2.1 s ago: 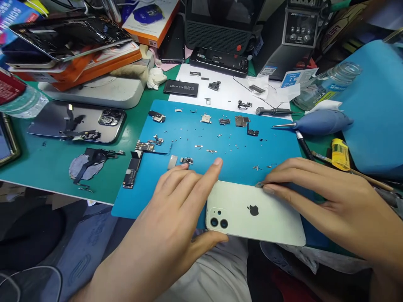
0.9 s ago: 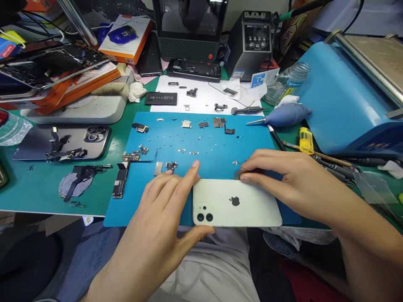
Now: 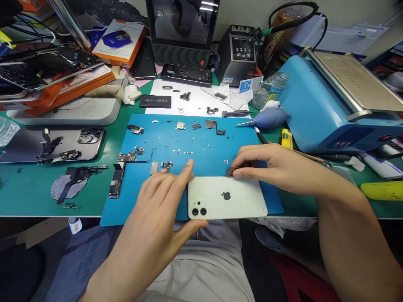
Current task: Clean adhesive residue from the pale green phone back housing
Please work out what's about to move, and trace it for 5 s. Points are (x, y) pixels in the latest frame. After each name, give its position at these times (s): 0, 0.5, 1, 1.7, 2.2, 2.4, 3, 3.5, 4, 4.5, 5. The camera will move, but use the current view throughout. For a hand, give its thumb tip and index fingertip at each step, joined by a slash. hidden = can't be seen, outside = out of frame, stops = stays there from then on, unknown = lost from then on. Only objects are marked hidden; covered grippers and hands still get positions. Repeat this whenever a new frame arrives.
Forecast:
double-edge razor blade: (229, 173) (248, 174) (248, 177) (246, 175) (233, 175) (247, 174) (245, 175) stops
right hand: (230, 172)/(229, 175) (254, 173)/(252, 174) (255, 178)/(250, 176) (254, 175)/(248, 176) (242, 175)/(240, 178) (254, 173)/(251, 176) (253, 177)/(248, 179) (253, 176)/(248, 178) (251, 176)/(246, 177) stops

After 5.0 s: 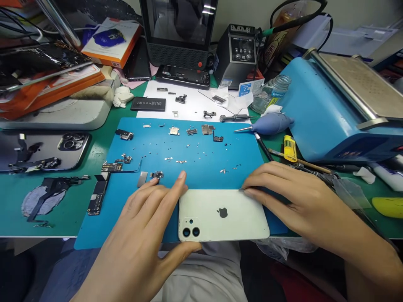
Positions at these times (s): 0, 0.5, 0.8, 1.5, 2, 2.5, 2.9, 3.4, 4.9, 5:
double-edge razor blade: (241, 190) (243, 190) (239, 189) (238, 187) (238, 187) (239, 188) (240, 187) (239, 188) (229, 188) (229, 187)
right hand: (247, 188)/(243, 189) (251, 187)/(247, 190) (247, 183)/(244, 187) (246, 183)/(243, 187) (247, 183)/(243, 188) (245, 184)/(242, 189) (247, 183)/(243, 187) (245, 184)/(243, 188) (239, 185)/(235, 188) (238, 185)/(234, 186)

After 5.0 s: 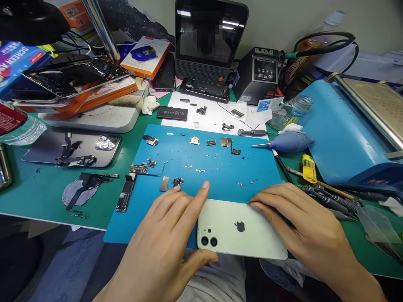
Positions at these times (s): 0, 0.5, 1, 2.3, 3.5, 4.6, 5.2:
pale green phone back housing: (241, 228) (239, 228) (239, 229) (243, 233) (251, 236) (253, 236) (250, 227)
double-edge razor blade: (249, 203) (250, 205) (254, 205) (287, 197) (327, 228) stops
left hand: (213, 241)/(210, 183) (219, 244)/(210, 185) (218, 241)/(211, 185) (220, 245)/(212, 186) (203, 244)/(214, 215) (206, 223)/(222, 238) (205, 219)/(215, 227)
right hand: (256, 202)/(252, 203) (256, 202)/(252, 204) (262, 204)/(259, 205) (293, 201)/(288, 203) (309, 260)/(307, 254) (297, 234)/(306, 250) (291, 223)/(311, 235)

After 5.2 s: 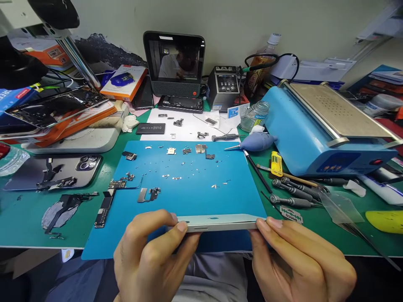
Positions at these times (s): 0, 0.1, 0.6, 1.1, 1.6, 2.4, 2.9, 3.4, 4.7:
pale green phone back housing: (214, 222) (213, 223) (218, 213) (217, 213) (217, 209) (218, 206) (210, 200) (212, 199) (214, 207)
left hand: (177, 222)/(180, 226) (177, 220)/(181, 227) (208, 206)/(223, 207) (211, 203)/(223, 210) (222, 199)/(225, 209) (208, 188)/(223, 192) (209, 184)/(219, 184) (210, 181)/(219, 183) (211, 197)/(221, 199)
right hand: (255, 214)/(258, 219) (255, 213)/(257, 226) (250, 209)/(257, 216) (248, 206)/(257, 212) (248, 206)/(258, 212) (244, 195)/(249, 196) (237, 188)/(244, 189) (239, 186)/(242, 187) (243, 206)/(252, 203)

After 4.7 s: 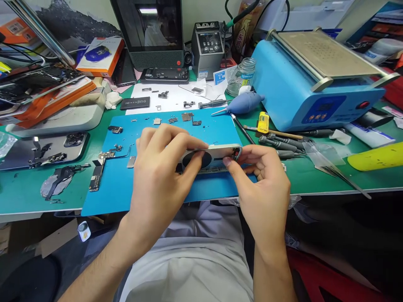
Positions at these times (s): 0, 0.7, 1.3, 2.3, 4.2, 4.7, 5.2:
pale green phone back housing: (200, 159) (205, 159) (206, 161) (219, 150) (201, 164) (187, 177) (195, 166)
left hand: (195, 147)/(204, 147) (196, 150)/(204, 157) (189, 156)/(209, 151) (169, 178)/(185, 184) (185, 183)/(175, 147) (163, 248)/(200, 157) (172, 170)/(185, 171)
right hand: (229, 158)/(237, 153) (232, 158)/(238, 154) (234, 160)/(238, 156) (243, 161)/(256, 153) unknown

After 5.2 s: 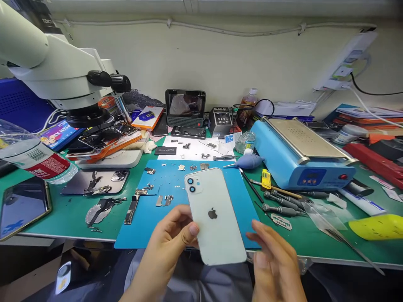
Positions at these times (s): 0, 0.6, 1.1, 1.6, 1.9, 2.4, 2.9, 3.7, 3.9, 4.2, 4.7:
pale green phone back housing: (214, 216) (219, 212) (219, 214) (218, 211) (218, 210) (217, 209) (217, 209) (217, 211) stops
left hand: (201, 218)/(204, 218) (208, 211)/(206, 215) (209, 214)/(201, 220) (210, 211)/(204, 218) (209, 211)/(209, 214) (210, 211)/(205, 215) (209, 210)/(205, 213) (212, 217)/(204, 214) (214, 222)/(204, 215) (212, 221)/(203, 216) (214, 218)/(206, 216)

